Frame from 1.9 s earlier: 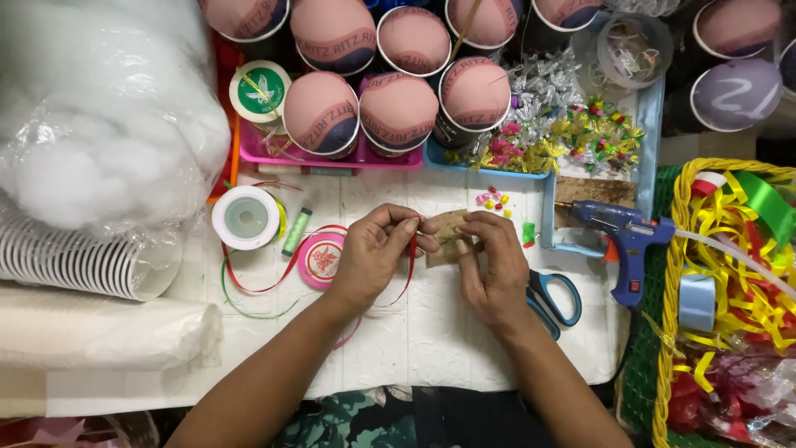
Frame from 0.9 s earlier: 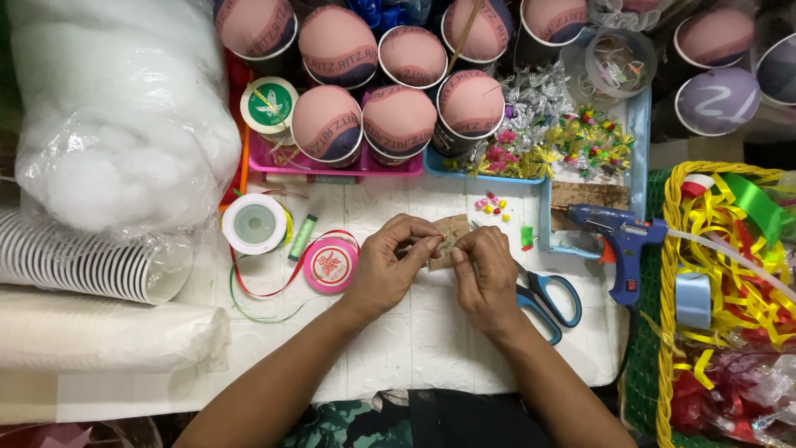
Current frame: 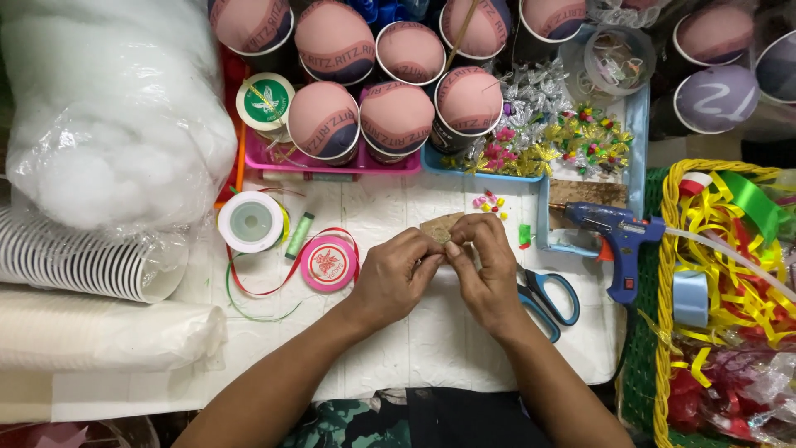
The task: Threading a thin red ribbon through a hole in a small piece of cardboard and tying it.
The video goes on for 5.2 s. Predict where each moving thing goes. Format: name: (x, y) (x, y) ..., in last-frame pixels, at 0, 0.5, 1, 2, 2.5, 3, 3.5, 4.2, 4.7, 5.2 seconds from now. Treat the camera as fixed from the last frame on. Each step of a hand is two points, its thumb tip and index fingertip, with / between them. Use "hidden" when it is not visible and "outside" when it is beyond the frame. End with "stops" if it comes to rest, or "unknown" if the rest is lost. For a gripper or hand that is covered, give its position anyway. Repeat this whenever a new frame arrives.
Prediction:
thin red ribbon: (441, 245) (442, 246) (436, 244) (418, 286) (419, 262) (413, 260) (420, 251) (425, 256) stops
sewing needle with thread: (490, 235) (558, 223) (641, 230) (700, 196) (478, 211) (434, 228) (443, 230) (440, 238) stops
left hand: (443, 252)/(444, 255) (431, 242)/(437, 250) (427, 241)/(434, 240) (437, 257)/(443, 265) (420, 233)/(427, 234) (408, 226)/(417, 230) (418, 229)/(429, 231) (423, 232)/(434, 231) stops
right hand: (453, 239)/(453, 246) (572, 229)/(570, 229) (647, 230)/(643, 233) (706, 196)/(706, 207) (490, 221)/(473, 198) (451, 233)/(451, 174) (457, 231)/(457, 240) (457, 236)/(448, 241) (447, 238)/(440, 243) (447, 239)/(439, 246)

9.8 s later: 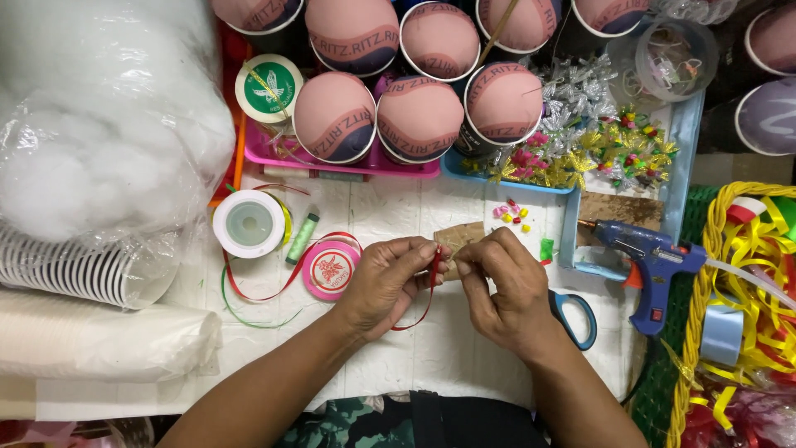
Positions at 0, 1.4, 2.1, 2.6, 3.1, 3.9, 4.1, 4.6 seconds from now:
right hand: (465, 258)/(457, 262) (462, 253)/(452, 262) (462, 256)/(452, 262) (457, 258)/(448, 264) stops

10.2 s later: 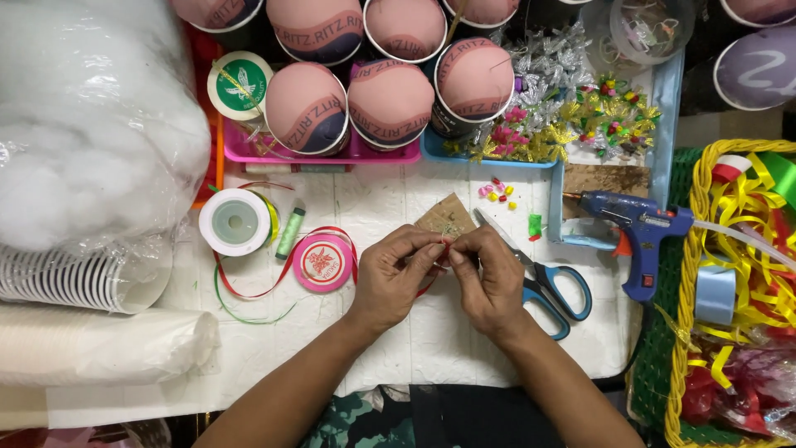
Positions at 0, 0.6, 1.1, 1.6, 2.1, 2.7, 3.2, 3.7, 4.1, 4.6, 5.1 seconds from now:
thin red ribbon: (442, 258) (442, 245) (442, 243) (431, 260) hidden hidden (427, 265) (425, 274) (427, 284) (435, 299) (439, 302)
sewing needle with thread: (448, 244) hidden hidden hidden hidden hidden hidden (443, 236) (459, 227) (483, 214) (621, 247)
left hand: (441, 244)/(449, 239) (436, 240)/(442, 232) (444, 245)/(441, 235) (438, 240)/(439, 234) (441, 243)/(441, 245) (442, 243)/(440, 244) (434, 235)/(434, 237) (432, 244)/(431, 240) (434, 251)/(431, 249) (437, 265)/(436, 260) (441, 272)/(441, 270)
right hand: (458, 249)/(454, 253) (446, 240)/(443, 243) (450, 238)/(444, 240) (446, 239)/(442, 243) (449, 243)/(444, 241) (449, 242)/(443, 243) (451, 239)/(444, 238) (470, 230)/(459, 223) (439, 245)/(436, 250) (496, 212)/(491, 217) (638, 232)/(633, 238)

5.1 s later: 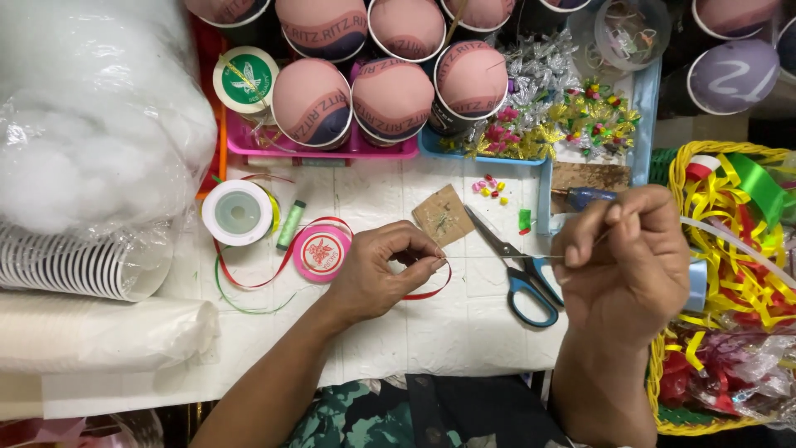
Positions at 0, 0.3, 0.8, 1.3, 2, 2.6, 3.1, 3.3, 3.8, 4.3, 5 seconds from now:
thin red ribbon: (439, 289) (441, 289) (442, 301) (442, 299) (441, 296) (441, 296) (452, 250) (465, 221) (432, 229) (458, 187) (449, 200)
sewing needle with thread: (608, 231) (641, 262) (459, 267) (451, 270) (449, 268) (450, 267) (474, 204) (543, 143) (722, 89) (742, 85) hidden
left hand: (440, 261)/(440, 259) (440, 260)/(440, 258) (444, 273)/(446, 276) (443, 271)/(445, 275) (442, 267)/(445, 273) (443, 269)/(445, 275) (463, 218)/(468, 224) (479, 187)/(484, 192) (465, 173)/(461, 178) (458, 169)/(457, 169) (464, 160)/(467, 165)
right hand: (623, 217)/(619, 223) (659, 251)/(651, 251) (467, 262)/(461, 262) (460, 264)/(451, 264) (457, 262)/(452, 265) (460, 264)/(445, 246) (487, 197)/(482, 198) (559, 140)/(552, 145) (745, 93)/(729, 98) (766, 83)/(736, 99) (614, 104)/(637, 42)

